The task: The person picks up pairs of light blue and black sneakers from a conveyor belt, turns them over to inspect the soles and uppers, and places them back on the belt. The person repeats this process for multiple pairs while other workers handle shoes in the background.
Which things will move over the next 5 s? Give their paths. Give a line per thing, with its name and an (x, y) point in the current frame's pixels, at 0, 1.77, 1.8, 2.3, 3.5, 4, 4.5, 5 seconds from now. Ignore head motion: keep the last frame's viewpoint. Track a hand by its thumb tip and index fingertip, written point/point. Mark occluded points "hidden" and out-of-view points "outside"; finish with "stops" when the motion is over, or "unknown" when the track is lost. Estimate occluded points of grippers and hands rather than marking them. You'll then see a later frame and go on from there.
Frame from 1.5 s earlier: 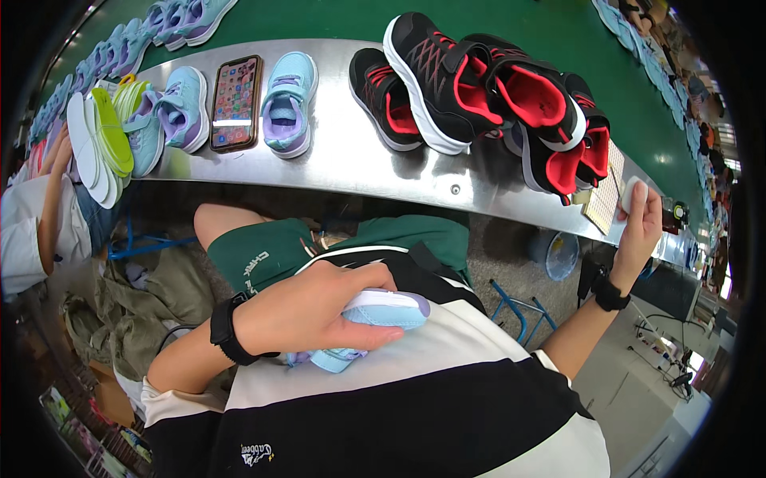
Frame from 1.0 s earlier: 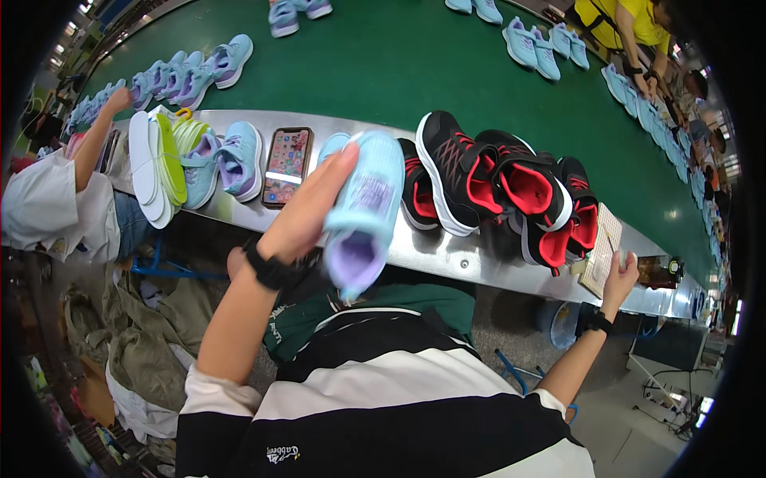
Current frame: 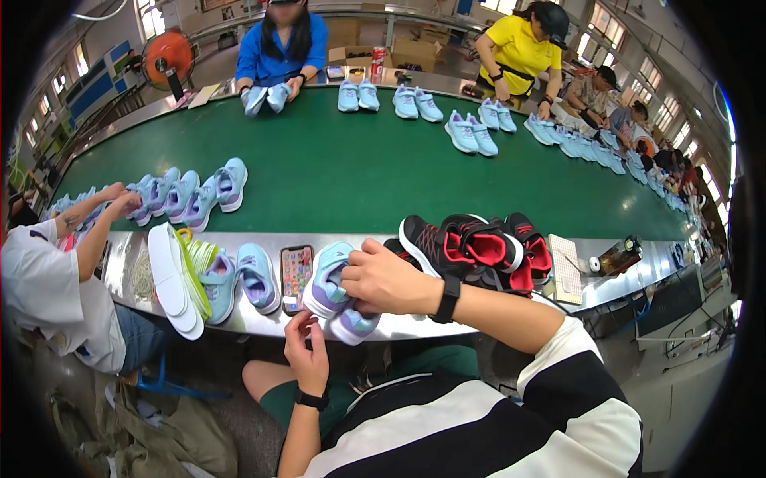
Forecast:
light blue sneaker: (357, 313) (361, 120) stops
light blue sneaker: (328, 278) (390, 117) stops
black and red sneaker: (429, 244) (423, 261) (423, 262) (397, 257) (341, 309) (350, 333) (332, 295) (324, 300)
black and red sneaker: (481, 243) (481, 243) (485, 244) (465, 243) (398, 299) (395, 326) (382, 287) (375, 301)
left hand: (314, 326)/(306, 314) (441, 257)/(406, 251) (440, 256)/(405, 251) (390, 276)/(394, 262) (355, 350)/(337, 321) (344, 340)/(330, 325) (310, 302)/(339, 287) (300, 311)/(332, 291)
right hand: (359, 302)/(360, 293) (526, 243)/(529, 226) (520, 245)/(523, 225) (498, 250)/(490, 234) (420, 336)/(425, 295) (419, 320)/(424, 287) (419, 270)/(385, 271) (416, 317)/(392, 294)

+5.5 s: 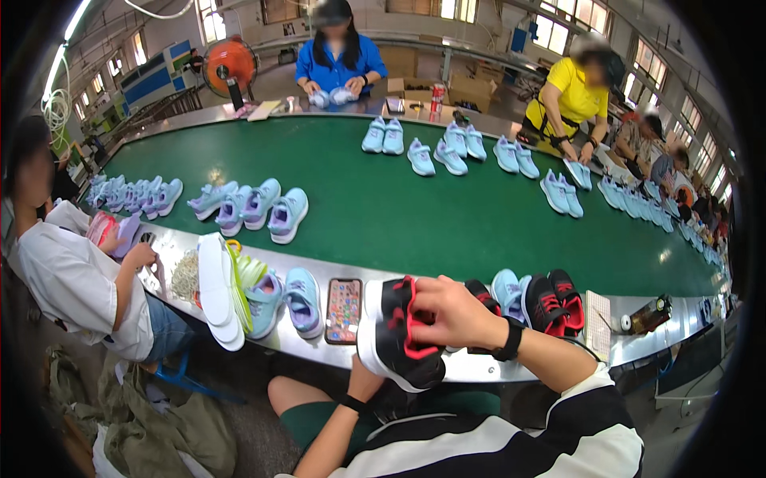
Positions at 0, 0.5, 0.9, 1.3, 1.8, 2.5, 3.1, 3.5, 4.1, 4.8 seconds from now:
black and red sneaker: (389, 325) (401, 139) stops
black and red sneaker: (414, 356) (343, 149) stops
black and red sneaker: (452, 301) (452, 301) (452, 301) (438, 315) (404, 332) (415, 328) (410, 339) (421, 330) (477, 261) (388, 168)
black and red sneaker: (481, 296) (481, 296) (479, 311) (470, 311) (441, 334) (452, 327) (434, 338) (438, 346) (442, 257) (360, 168)
left hand: (397, 357)/(390, 342) (391, 347)/(387, 344) (421, 336)/(411, 326) (424, 330)/(420, 316) (370, 354)/(388, 337) (407, 361)/(384, 325) (392, 348)/(383, 339) (372, 334)/(381, 328) (390, 346)/(389, 345) (386, 349)/(386, 344)
right hand: (412, 331)/(418, 316) (368, 64)/(383, 67) (478, 302)/(482, 287) (485, 310)/(490, 308) (454, 349)/(447, 327) (465, 355)/(479, 320) (448, 354)/(458, 330) (428, 348)/(427, 344) (458, 240)/(467, 240) (375, 136)/(391, 135)

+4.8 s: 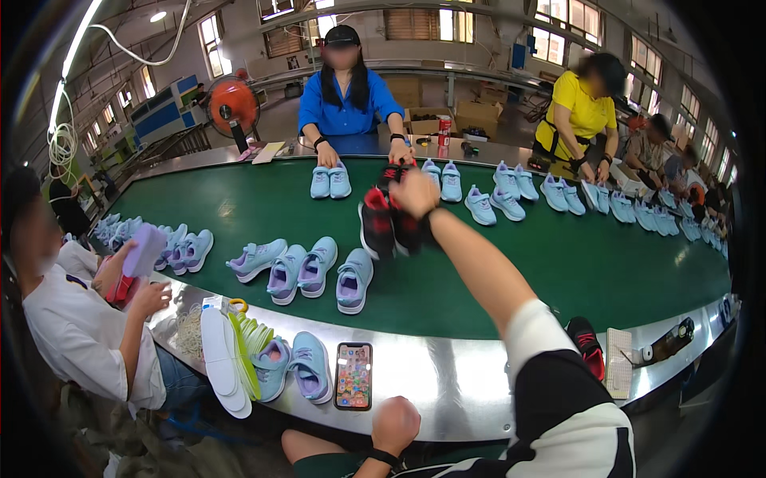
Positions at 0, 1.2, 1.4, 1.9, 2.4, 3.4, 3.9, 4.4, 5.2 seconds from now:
black and red sneaker: (407, 225) (430, 199) stops
black and red sneaker: (376, 222) (414, 193) stops
black and red sneaker: hidden (565, 372) (543, 381) (466, 404) (450, 418) (442, 398) (438, 420) (445, 427) (440, 398)
black and red sneaker: (586, 347) (588, 359) (572, 381) (492, 393) (490, 397) (475, 386) (482, 409) (493, 416) (463, 421)
left hand: (410, 410)/(410, 406) (538, 393)/(529, 376) (505, 403)/(510, 384) (419, 426)/(440, 412) (433, 442)/(407, 420) (407, 406)/(432, 399) (407, 423)/(401, 398) (426, 448)/(403, 410) (404, 397)/(410, 394)
right hand: (390, 188)/(407, 185) (597, 376)/(591, 368) (576, 400)/(570, 383) (506, 419)/(495, 403) (489, 431)/(518, 399) (505, 386)/(476, 385) (501, 419)/(505, 379) (509, 434)/(519, 385) (466, 413)/(464, 409)

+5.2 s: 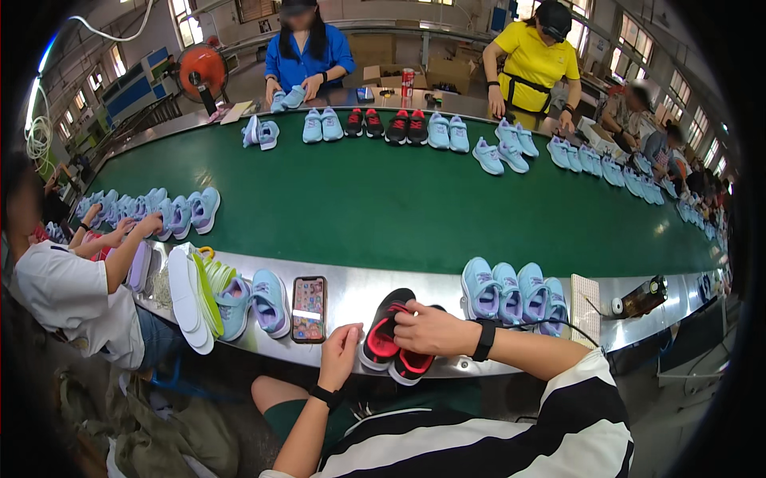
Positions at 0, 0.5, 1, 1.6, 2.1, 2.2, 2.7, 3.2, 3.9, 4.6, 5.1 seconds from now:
black and red sneaker: (385, 329) (405, 235) (427, 169) stops
black and red sneaker: (414, 356) (374, 236) (397, 167) stops
light blue sneaker: (480, 289) (480, 289) (480, 289) (479, 290) (426, 318) (408, 328) (373, 337) (381, 354) (377, 319) (389, 313) (403, 134)
light blue sneaker: (507, 294) (507, 294) (507, 294) (506, 294) (469, 319) (449, 330) (428, 325) (421, 347) (420, 314) (411, 341) (382, 134)
left hand: (353, 329)/(360, 327) (360, 334)/(358, 336) (356, 334)/(355, 337) (471, 307)/(462, 293) (413, 333)/(410, 313) (395, 341)/(396, 321) (378, 374)/(369, 344) (371, 359)/(360, 336) (355, 324)/(376, 316) (353, 329)/(358, 324) (352, 332)/(352, 328)
right hand: (412, 345)/(410, 340) (389, 211)/(401, 210) (442, 167)/(450, 161) (519, 306)/(530, 296) (485, 326)/(477, 312) (464, 337)/(456, 320) (436, 361)/(447, 327) (434, 347)/(442, 320) (447, 309)/(422, 304) (414, 330)/(411, 326) (391, 91)/(408, 94)

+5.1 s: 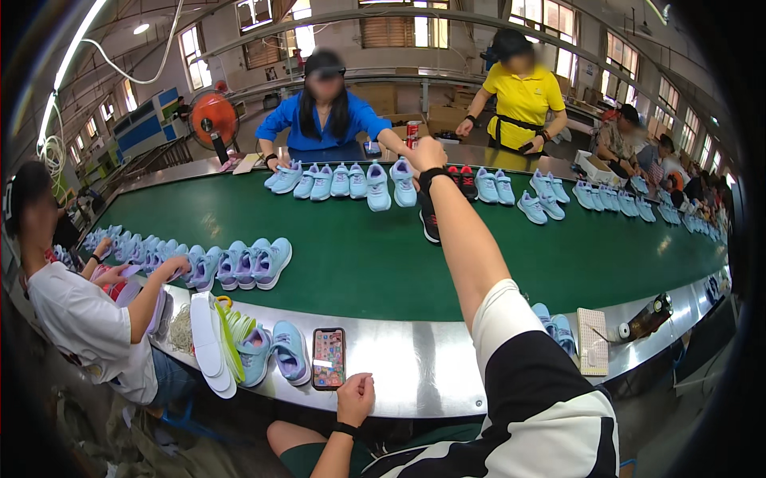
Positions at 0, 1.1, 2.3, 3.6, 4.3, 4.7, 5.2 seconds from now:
light blue sneaker: (542, 320) (539, 331) (414, 378) (410, 364) (418, 370) (413, 326) (320, 294)
light blue sneaker: (563, 335) (569, 336) (461, 372) (453, 358) (450, 361) (412, 369) (303, 320)
left hand: (369, 379)/(369, 375) (371, 383)/(372, 379) (399, 397)/(401, 379) (387, 369)/(409, 363) (393, 380)/(396, 370) (386, 386)/(390, 379) (397, 386)/(398, 377)
right hand: (399, 148)/(415, 149) (531, 373)/(549, 348) (464, 398)/(454, 378) (470, 356)/(447, 353) (441, 386)/(426, 384) (423, 353)/(429, 342) (315, 294)/(328, 291)

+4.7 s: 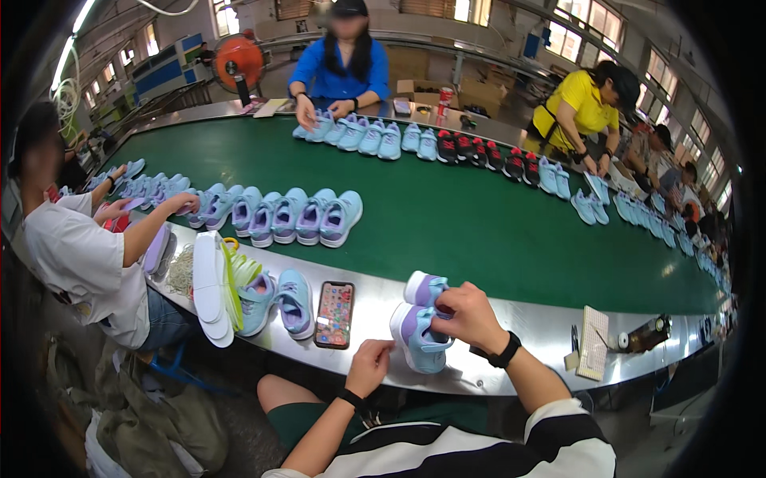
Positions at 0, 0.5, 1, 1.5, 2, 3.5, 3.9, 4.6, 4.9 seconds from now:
light blue sneaker: (426, 290) (332, 243) (270, 121) hidden hidden hidden hidden hidden hidden
light blue sneaker: (419, 336) (314, 268) (298, 123) stops
light blue sneaker: hidden (266, 222) (266, 222) (266, 222) (286, 220) (395, 322) (392, 329) (400, 333) (407, 331)
light blue sneaker: hidden (294, 217) (294, 217) (294, 217) (312, 211) (438, 322) (442, 319) (437, 332) (441, 332)
left hand: (386, 351)/(391, 344) (396, 353)/(399, 343) (393, 349)/(398, 341) (392, 349)/(396, 340) (390, 358)/(394, 347) (372, 345)/(384, 332) (391, 362)/(365, 322) (398, 359)/(378, 325) (400, 340)/(411, 317)
right hand: (431, 321)/(440, 311) (327, 242)/(342, 241) (282, 67)/(300, 65) (306, 176)/(313, 172) (285, 252)/(288, 230) (442, 352)/(431, 332) (444, 357)/(462, 314) (443, 357)/(455, 325) (442, 344)/(437, 326)

